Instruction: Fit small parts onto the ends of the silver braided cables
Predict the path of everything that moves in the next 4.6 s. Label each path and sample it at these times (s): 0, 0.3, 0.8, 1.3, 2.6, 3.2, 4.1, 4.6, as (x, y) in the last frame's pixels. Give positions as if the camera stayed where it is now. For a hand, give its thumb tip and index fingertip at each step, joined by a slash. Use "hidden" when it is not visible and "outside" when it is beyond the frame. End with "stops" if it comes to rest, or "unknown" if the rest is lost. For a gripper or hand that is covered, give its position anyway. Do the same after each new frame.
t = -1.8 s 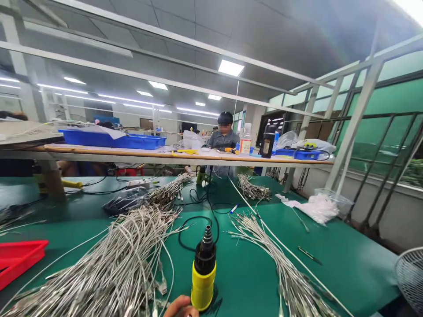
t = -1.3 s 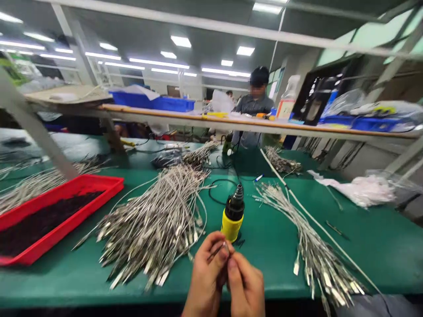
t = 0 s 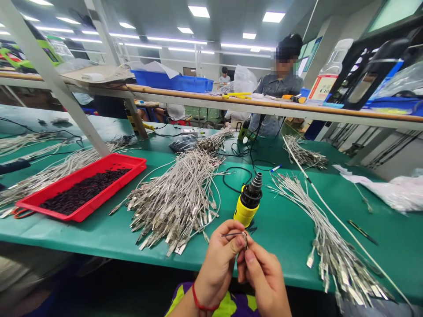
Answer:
silver braided cable: (245, 247) (246, 250) (247, 245) (273, 248) (264, 241) stops
left hand: (246, 236)/(242, 229) (246, 239)/(242, 231) (242, 234)/(247, 226) (274, 279)/(283, 284) (266, 271)/(273, 282) (265, 271)/(273, 280) stops
right hand: (246, 255)/(239, 274) (244, 263)/(238, 281) (248, 252)/(237, 266) (283, 200)/(273, 207) (263, 185)/(258, 196) (265, 185)/(259, 196) (266, 185)/(260, 196) (269, 186)/(263, 196)

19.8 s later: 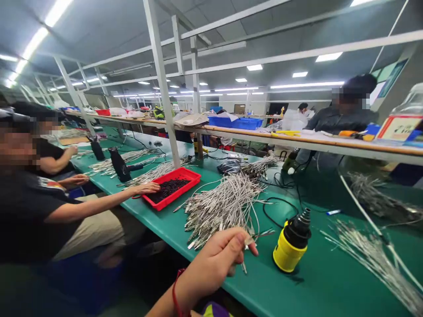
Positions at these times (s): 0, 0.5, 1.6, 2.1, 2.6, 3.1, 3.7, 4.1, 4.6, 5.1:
silver braided cable: (243, 262) (279, 307) outside outside outside (304, 311) (289, 298) (288, 300) (288, 299) (287, 297)
small black sleeve: hidden hidden hidden hidden hidden (301, 277) (333, 314) (326, 313) (327, 314) (324, 311)
left hand: (249, 236)/(258, 256) (288, 289)/(280, 297) outside outside outside outside/(325, 316) (311, 298)/(310, 304) (310, 301)/(315, 306) (311, 300)/(314, 306) (309, 298)/(312, 305)

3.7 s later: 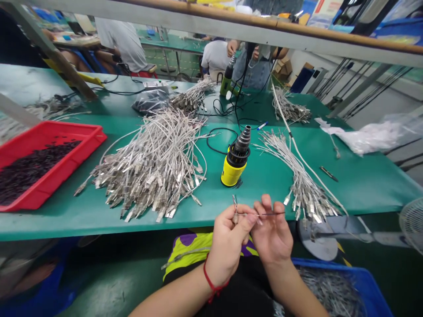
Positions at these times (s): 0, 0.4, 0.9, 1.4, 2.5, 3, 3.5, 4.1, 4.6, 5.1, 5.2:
silver braided cable: (236, 221) (235, 224) (235, 225) (234, 224) (246, 216) (255, 215) (183, 263) (253, 212) (246, 236) (255, 231) (256, 231)
small black sleeve: (270, 212) (265, 216) (266, 217) (264, 217) (259, 218) hidden hidden hidden hidden hidden hidden
left hand: (254, 214)/(253, 215) (254, 217)/(257, 215) (255, 218)/(257, 217) (253, 217)/(255, 217) (244, 211)/(256, 200) (255, 218)/(261, 211) (264, 221)/(259, 220) (256, 212)/(251, 212) (259, 225)/(259, 212) (263, 230)/(260, 220) (261, 228)/(261, 219)
right hand: (279, 212)/(277, 213) (274, 218)/(275, 214) (275, 220)/(277, 216) (272, 220)/(275, 217) (264, 221)/(264, 218) (257, 222)/(253, 214) (256, 214)/(245, 203) (257, 214)/(251, 212) (255, 213)/(242, 217) (259, 222)/(245, 231) (257, 220)/(245, 233)

